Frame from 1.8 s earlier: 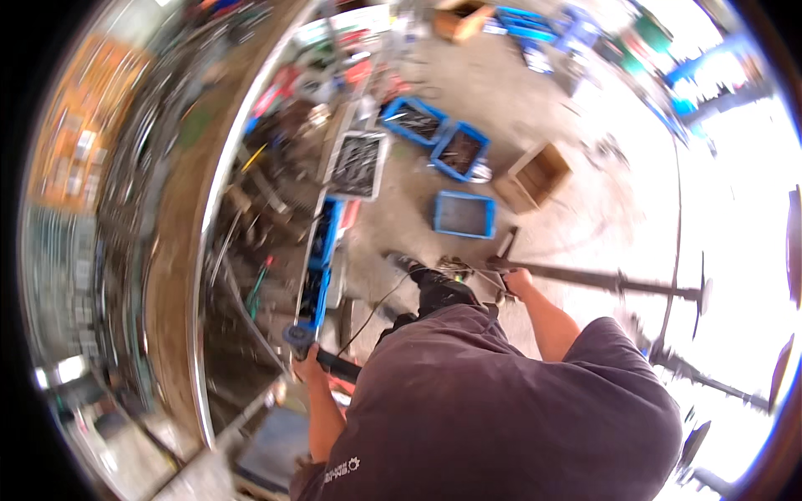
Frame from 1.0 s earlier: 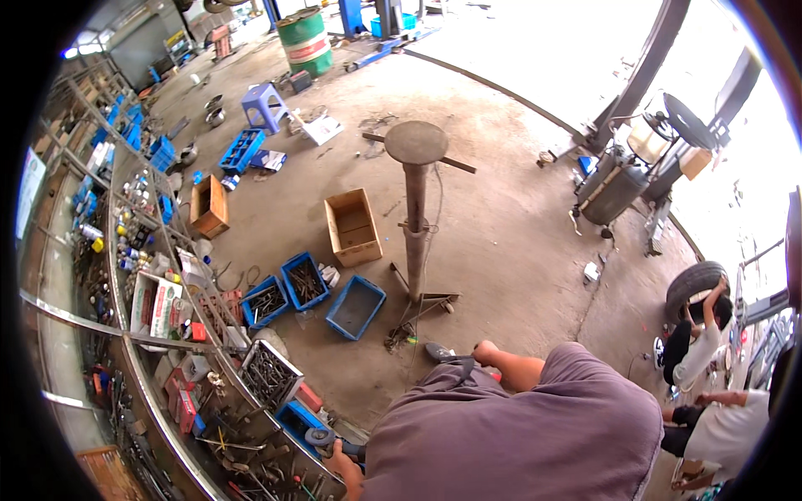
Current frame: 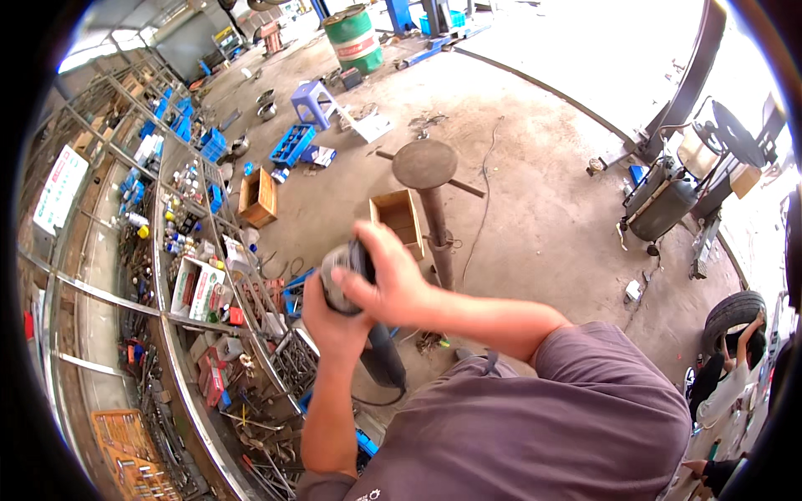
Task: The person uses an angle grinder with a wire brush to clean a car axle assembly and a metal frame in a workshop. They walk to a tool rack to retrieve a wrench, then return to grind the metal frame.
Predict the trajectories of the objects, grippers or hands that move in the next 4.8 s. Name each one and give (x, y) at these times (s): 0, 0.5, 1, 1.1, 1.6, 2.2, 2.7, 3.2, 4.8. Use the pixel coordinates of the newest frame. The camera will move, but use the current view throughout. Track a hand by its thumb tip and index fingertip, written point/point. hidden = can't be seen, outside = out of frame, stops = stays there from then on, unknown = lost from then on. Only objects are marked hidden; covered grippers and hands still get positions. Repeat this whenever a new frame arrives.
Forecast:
corded angle grinder with blue disc: (366, 316) (409, 167) (416, 169) (419, 169) (445, 176) (439, 167) (443, 173) (439, 189) (438, 212)
left hand: (381, 297)/(337, 267) (443, 131)/(411, 111) (453, 140)/(434, 119) (455, 138)/(436, 118) (467, 137)/(445, 120) (466, 132)/(443, 117) (453, 122)/(430, 120) (427, 113)/(416, 111) (436, 112)/(425, 105)
right hand: (340, 279)/(354, 227) (443, 62)/(439, 71) (457, 117)/(463, 105) (465, 119)/(465, 114) (475, 74)/(476, 89) (468, 93)/(472, 95) (441, 78)/(436, 82) (375, 81)/(374, 90) (375, 84)/(373, 84)

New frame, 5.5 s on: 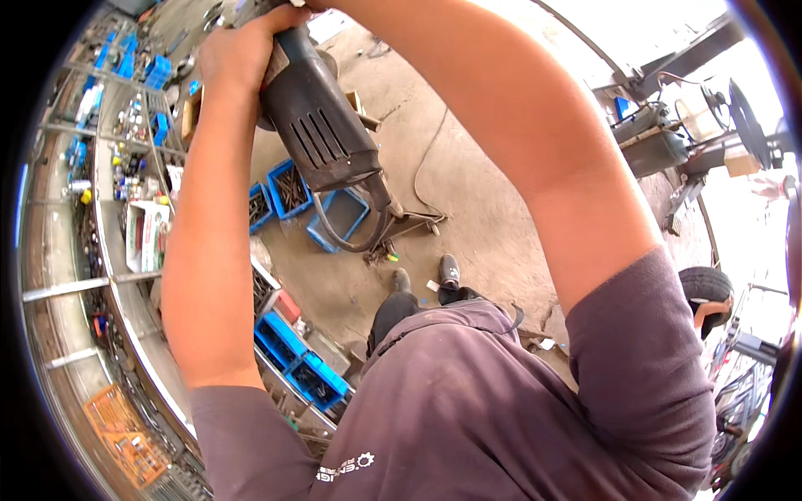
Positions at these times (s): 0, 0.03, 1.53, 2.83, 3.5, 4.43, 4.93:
corded angle grinder with blue disc: (305, 94) (311, 86) (639, 209) hidden (198, 315) (423, 345) (585, 86)
left hand: (295, 16)/(269, 37) (293, 19)/(264, 38) (636, 220)/(660, 182) unknown
right hand: (263, 2)/(270, 4) (264, 4)/(271, 6) (657, 214)/(669, 209) (467, 107)/(447, 95) (234, 140)/(229, 144) (507, 103)/(498, 103) (608, 80)/(592, 74)

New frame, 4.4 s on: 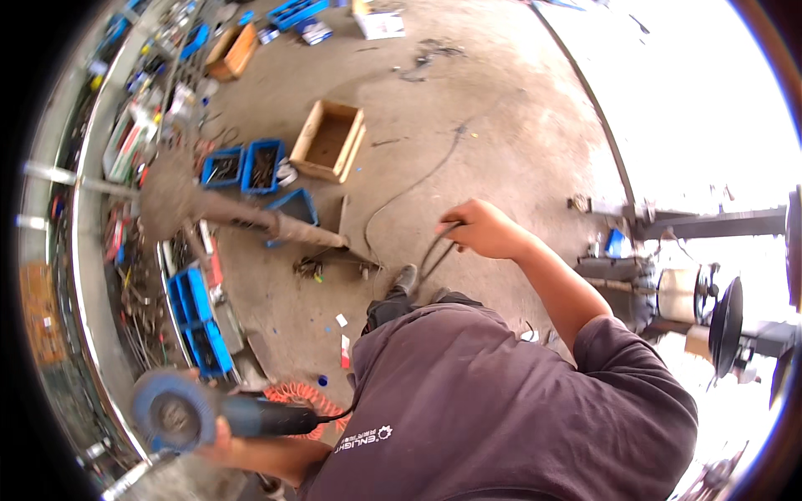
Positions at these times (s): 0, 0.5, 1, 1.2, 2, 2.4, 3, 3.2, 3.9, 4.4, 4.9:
corded angle grinder with blue disc: (228, 415) (547, 256) (596, 169) (606, 142) (652, 99) (663, 96) (690, 126) (695, 136) (683, 167) (656, 193) (653, 196)
left hand: (213, 420)/(156, 386) (547, 267)/(555, 217) (595, 184)/(602, 156) (608, 157)/(609, 136) (654, 107)/(656, 101) (666, 100)/(672, 99) (693, 129)/(700, 137) (699, 136)/(704, 143) (684, 165)/(690, 169) (656, 192)/(663, 195) (650, 196)/(659, 198)
right hand: (441, 236)/(438, 227) (587, 253)/(579, 232) (615, 164)/(619, 161) (616, 147)/(621, 145) (661, 104)/(660, 108) (671, 105)/(670, 116) (696, 153)/(689, 135) (698, 158)/(693, 140) (686, 171)/(682, 172) (660, 194)/(655, 197) (655, 199)/(654, 199)

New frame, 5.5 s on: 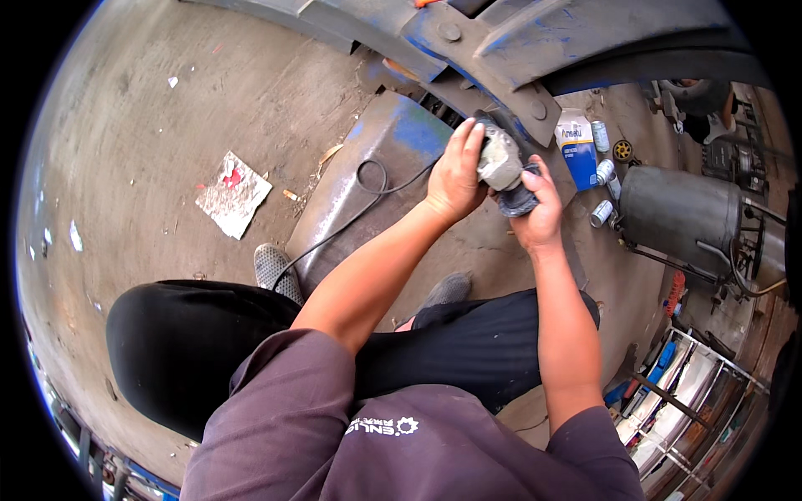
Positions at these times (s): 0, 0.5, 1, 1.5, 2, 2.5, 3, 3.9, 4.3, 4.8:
corded angle grinder with blue disc: (496, 158) (468, 149) (461, 135) (457, 137) (459, 128) (458, 134) (458, 136) (460, 130) stops
left hand: (488, 179)/(480, 125) (465, 180)/(440, 127) (445, 166)/(427, 117) (427, 130)/(446, 137) (438, 127)/(457, 145) (437, 131)/(458, 149) (437, 144)/(454, 163) (438, 130)/(454, 145) (438, 134)/(451, 147) (448, 133)/(463, 147)
right hand: (529, 172)/(523, 154) (489, 178)/(492, 151) (475, 176)/(490, 139) (448, 172)/(476, 138) (432, 169)/(443, 134) (431, 150)/(458, 138) (428, 158)/(455, 149) (428, 139)/(469, 144) (428, 149)/(460, 135) (440, 151)/(486, 142)

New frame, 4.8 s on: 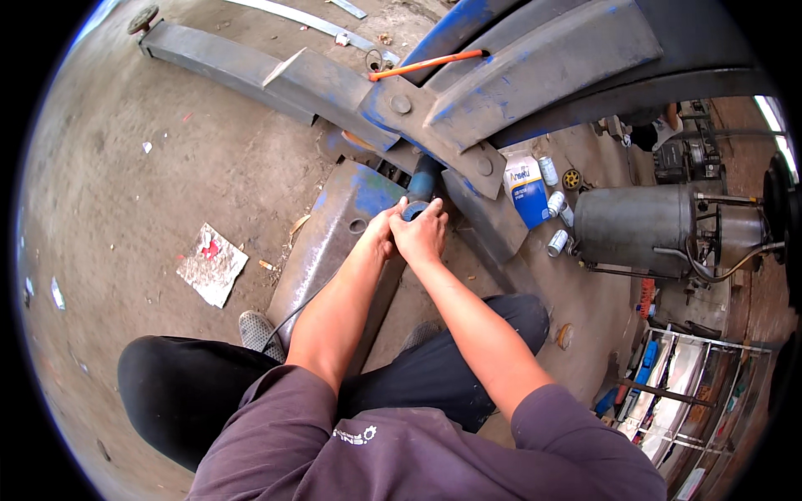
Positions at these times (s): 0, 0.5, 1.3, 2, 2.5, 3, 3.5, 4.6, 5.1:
left hand: (405, 195)/(420, 207) (404, 196)/(414, 211) (398, 246)/(426, 202) (408, 251)/(421, 197) (412, 253)/(437, 207) (412, 262)/(440, 232) (410, 254)/(436, 234) (422, 258)/(441, 233) (423, 258)/(442, 234)
right hand: (399, 214)/(440, 201) (396, 221)/(421, 196) (398, 219)/(421, 200) (414, 224)/(436, 214) (414, 230)/(400, 234) (415, 233)/(404, 239) (406, 240)/(397, 246) (412, 247)/(404, 251) (416, 245)/(408, 249)

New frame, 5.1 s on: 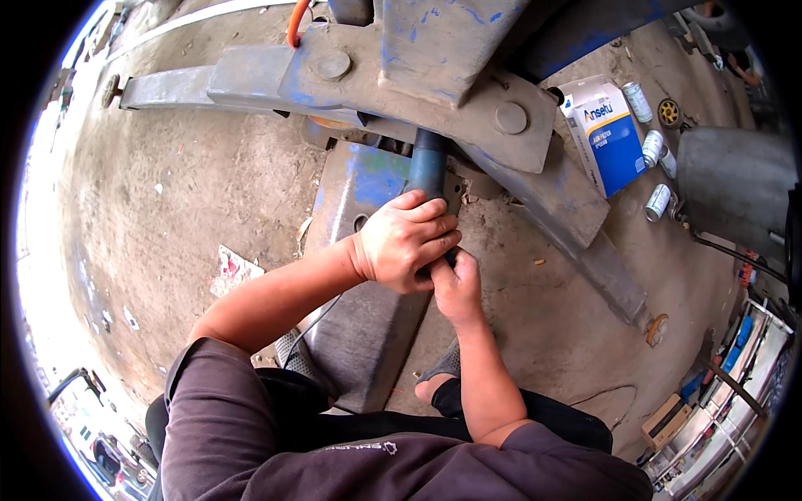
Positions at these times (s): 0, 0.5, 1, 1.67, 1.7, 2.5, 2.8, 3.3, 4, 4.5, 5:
corded angle grinder with blue disc: (426, 185) (427, 186) (423, 174) (425, 168) (425, 169) (424, 171) (424, 170) (426, 167) (405, 201) (405, 275) (348, 376)
left hand: (435, 272)/(459, 235) (435, 272)/(458, 236) (418, 263)/(447, 232) (417, 252)/(448, 222) (419, 253)/(449, 222) (431, 256)/(454, 222) (428, 257)/(452, 223) (410, 256)/(435, 198) (386, 205)/(401, 175) (370, 272)/(388, 245) (314, 402)/(330, 335)
right hand: (430, 249)/(422, 252) (429, 250)/(423, 257) (421, 238)/(412, 237) (418, 230)/(412, 230) (419, 231)/(412, 232) (421, 237)/(415, 242) (424, 235)/(415, 240) (417, 230)/(414, 230) (397, 263)/(400, 271) (446, 320)/(456, 317) (479, 353)/(471, 325)

